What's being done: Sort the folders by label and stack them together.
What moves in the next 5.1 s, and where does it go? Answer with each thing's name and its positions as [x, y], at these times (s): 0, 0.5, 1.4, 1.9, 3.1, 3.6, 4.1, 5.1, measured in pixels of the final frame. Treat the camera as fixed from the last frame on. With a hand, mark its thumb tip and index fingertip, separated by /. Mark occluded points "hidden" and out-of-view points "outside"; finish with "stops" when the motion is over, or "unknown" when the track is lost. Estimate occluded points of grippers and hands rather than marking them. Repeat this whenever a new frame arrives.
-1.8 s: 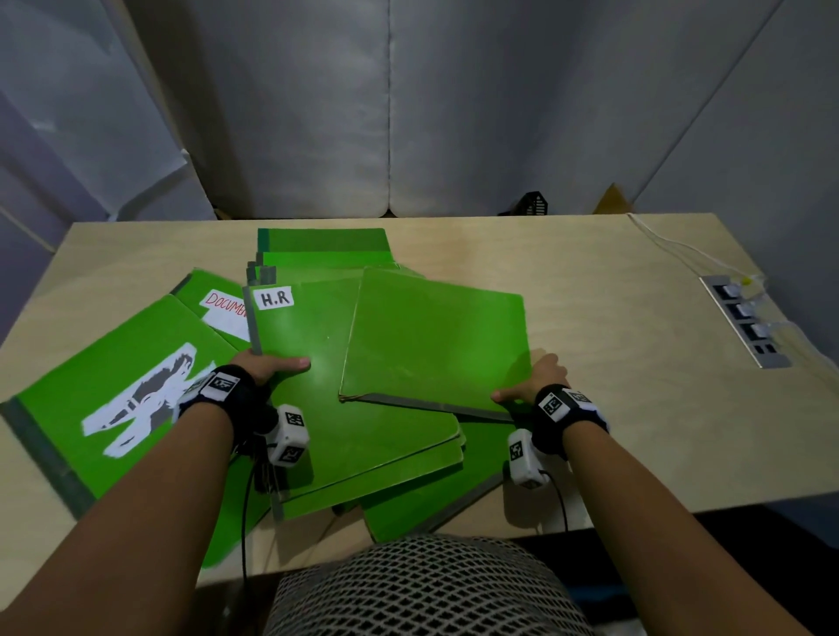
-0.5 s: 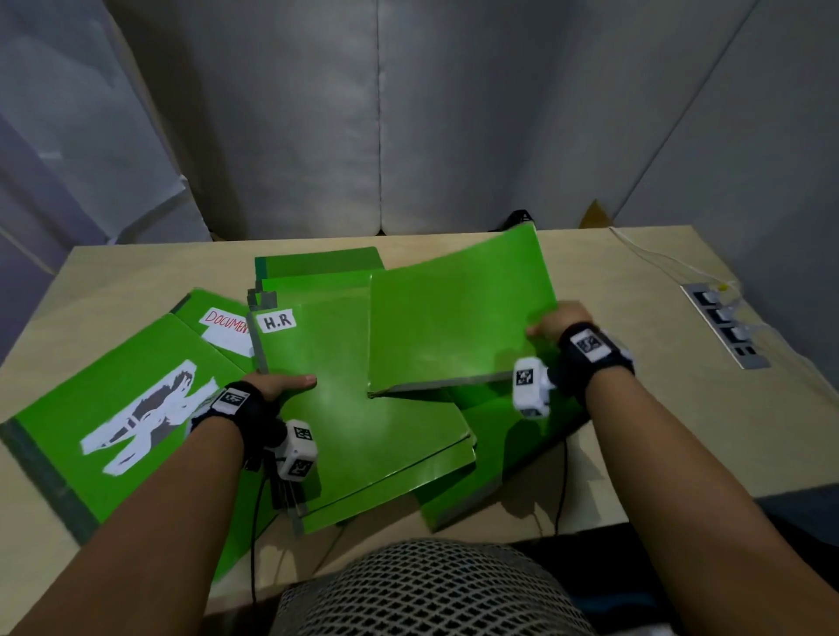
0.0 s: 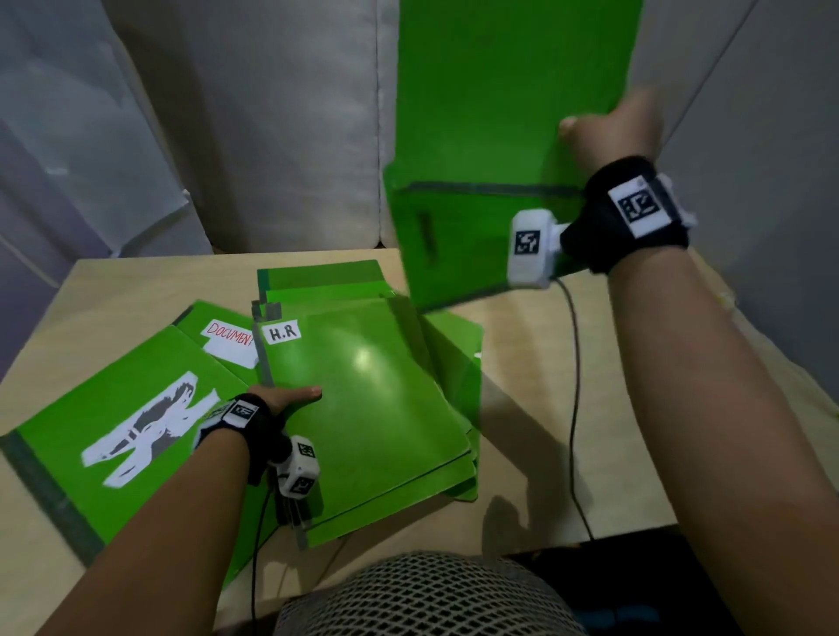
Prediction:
stack of green folders: [367, 407] [368, 445] [369, 409] [365, 412] [414, 401] [414, 404] [413, 405] [436, 424]
pair of plain green folders: [505, 131] [409, 352] [358, 398] [351, 405] hidden hidden hidden hidden
green folder with torn white label: [138, 430] [138, 430] [138, 430] [138, 430] [137, 431] [147, 404] [151, 392] [332, 365]
green folder labeled DOCUMENT: [220, 336] [220, 336] [220, 336] [220, 336] [220, 336] [258, 355] [262, 358] [428, 351]
left hand: [326, 393]/[279, 406] [314, 364]/[277, 403] [300, 357]/[277, 400] [324, 388]/[272, 410] [293, 421]/[222, 394] [236, 447]/[233, 409] [265, 431]/[215, 385] [407, 412]/[404, 398]
right hand: [568, 120]/[593, 111] [456, 388]/[483, 387] [427, 401]/[459, 388] [402, 376]/[426, 359] [448, 372]/[479, 383] stops

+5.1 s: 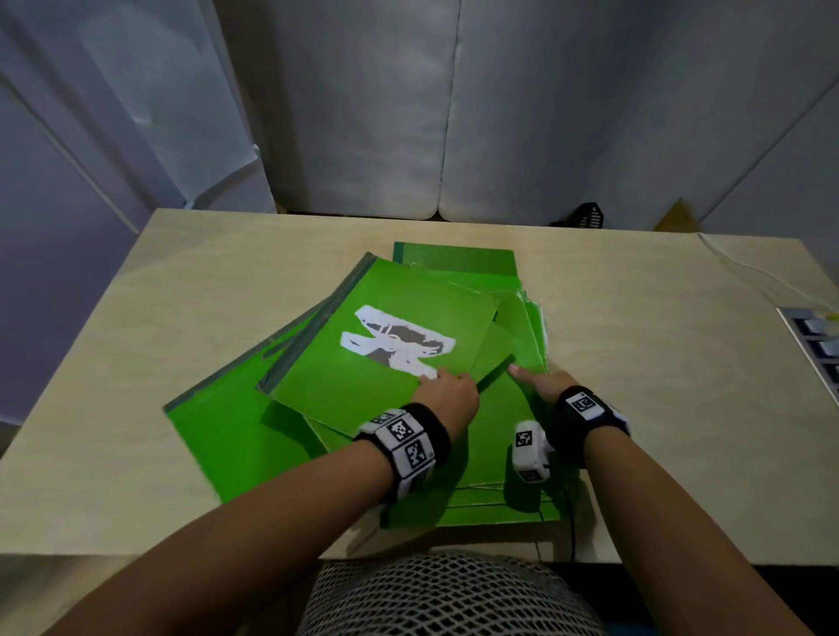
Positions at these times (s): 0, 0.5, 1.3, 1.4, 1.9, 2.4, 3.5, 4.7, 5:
stack of green folders: [482, 413] [485, 405] [467, 402] [467, 401] [470, 397] [484, 396] [476, 402] [472, 412] [467, 383]
green folder with torn white label: [387, 344] [406, 356] [469, 393] [469, 392] [472, 388] [485, 388] [476, 392] [472, 393] [533, 384]
pair of green folders, one with black scribble: hidden hidden [353, 351] [354, 357] [359, 350] [349, 376] [343, 371] [447, 202] [448, 343]
left hand: [457, 401]/[454, 384] [360, 363]/[311, 343] [373, 363]/[323, 352] [344, 369]/[299, 379] [349, 344]/[323, 348] [341, 354]/[314, 321] [331, 379]/[292, 379] [351, 158]/[329, 163] [370, 339]/[349, 306]
right hand: [501, 366]/[538, 382] [500, 365]/[537, 378] [502, 375]/[538, 385] [504, 372]/[541, 385] [505, 369]/[541, 387] [514, 370]/[556, 389] [511, 373]/[548, 393] [522, 364]/[552, 386] [540, 329]/[551, 366]

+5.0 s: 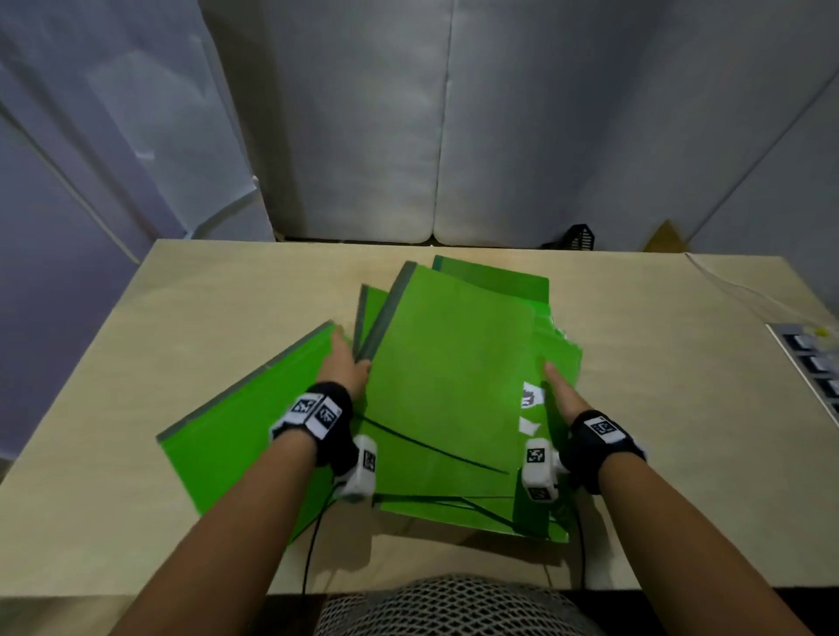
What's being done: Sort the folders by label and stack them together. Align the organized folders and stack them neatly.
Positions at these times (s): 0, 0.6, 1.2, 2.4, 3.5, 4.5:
stack of green folders: [465, 407] [502, 393] [504, 394] [500, 400] [499, 406] [495, 415]
pair of green folders, one with black scribble: [446, 367] [495, 373] [497, 375] [493, 381] [495, 387] hidden
plain green folder with grey spine: [256, 426] [270, 420] [234, 415] [368, 448] [324, 326] hidden
glossy green folder with grey spine: hidden [389, 409] [389, 409] [391, 323] [413, 256] hidden
left hand: [369, 364]/[347, 332] [390, 398]/[399, 376] [375, 425]/[366, 371] [371, 407]/[320, 362] [334, 256]/[331, 236] [463, 372]/[417, 379]
right hand: [535, 352]/[548, 388] [535, 363]/[569, 393] [534, 369]/[571, 400] [535, 377]/[572, 408] [534, 378]/[561, 412] [519, 394]/[563, 408]

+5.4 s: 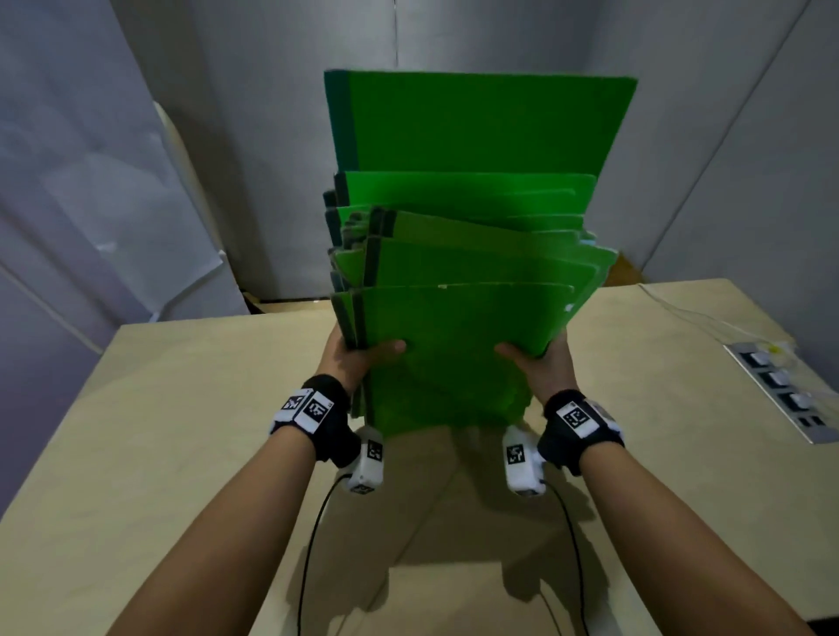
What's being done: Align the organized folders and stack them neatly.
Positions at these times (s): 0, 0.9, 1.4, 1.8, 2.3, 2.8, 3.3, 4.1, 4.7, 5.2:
stack of green folders: [456, 321] [459, 330] [460, 336] [456, 332] [459, 331] [460, 335] [458, 339] [456, 335] [455, 348] [410, 349]
left hand: [404, 343]/[388, 314] [382, 264]/[381, 267] [361, 275]/[376, 279] [356, 283]/[380, 271] [367, 189]/[399, 218] [384, 190]/[388, 217] [357, 179]/[379, 215] [376, 283]/[353, 257] [395, 395]/[386, 349] [387, 399]/[381, 390]
right hand: [493, 345]/[531, 312] [574, 275]/[558, 278] [554, 270]/[545, 275] [547, 260]/[543, 267] [568, 225]/[569, 232] [558, 196]/[556, 217] [557, 179]/[538, 220] [589, 281]/[526, 285] [492, 391]/[508, 359] [437, 357]/[456, 317]

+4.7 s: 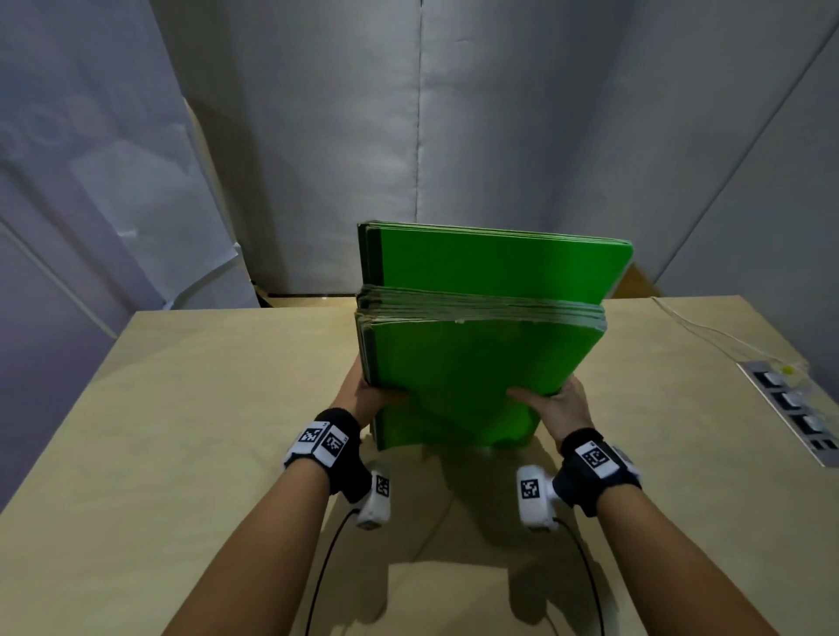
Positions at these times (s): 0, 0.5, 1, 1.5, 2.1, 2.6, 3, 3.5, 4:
stack of green folders: [472, 351] [428, 350] [438, 393] [435, 388] [423, 328] [451, 344] [446, 339] [496, 364] [592, 397]
left hand: [410, 395]/[402, 348] [400, 399]/[394, 389] [419, 438]/[416, 442] [428, 441]/[428, 442] [392, 377]/[381, 355] [407, 382]/[381, 339] [393, 403]/[370, 361] [456, 385]/[426, 388] [560, 398]/[532, 415]
right hand: [507, 396]/[523, 365] [457, 359]/[477, 321] [450, 390]/[455, 343] [430, 386]/[433, 330] [462, 326]/[471, 303] [492, 377]/[502, 348] [490, 394]/[508, 370] [550, 369]/[564, 364] [635, 395]/[648, 400]

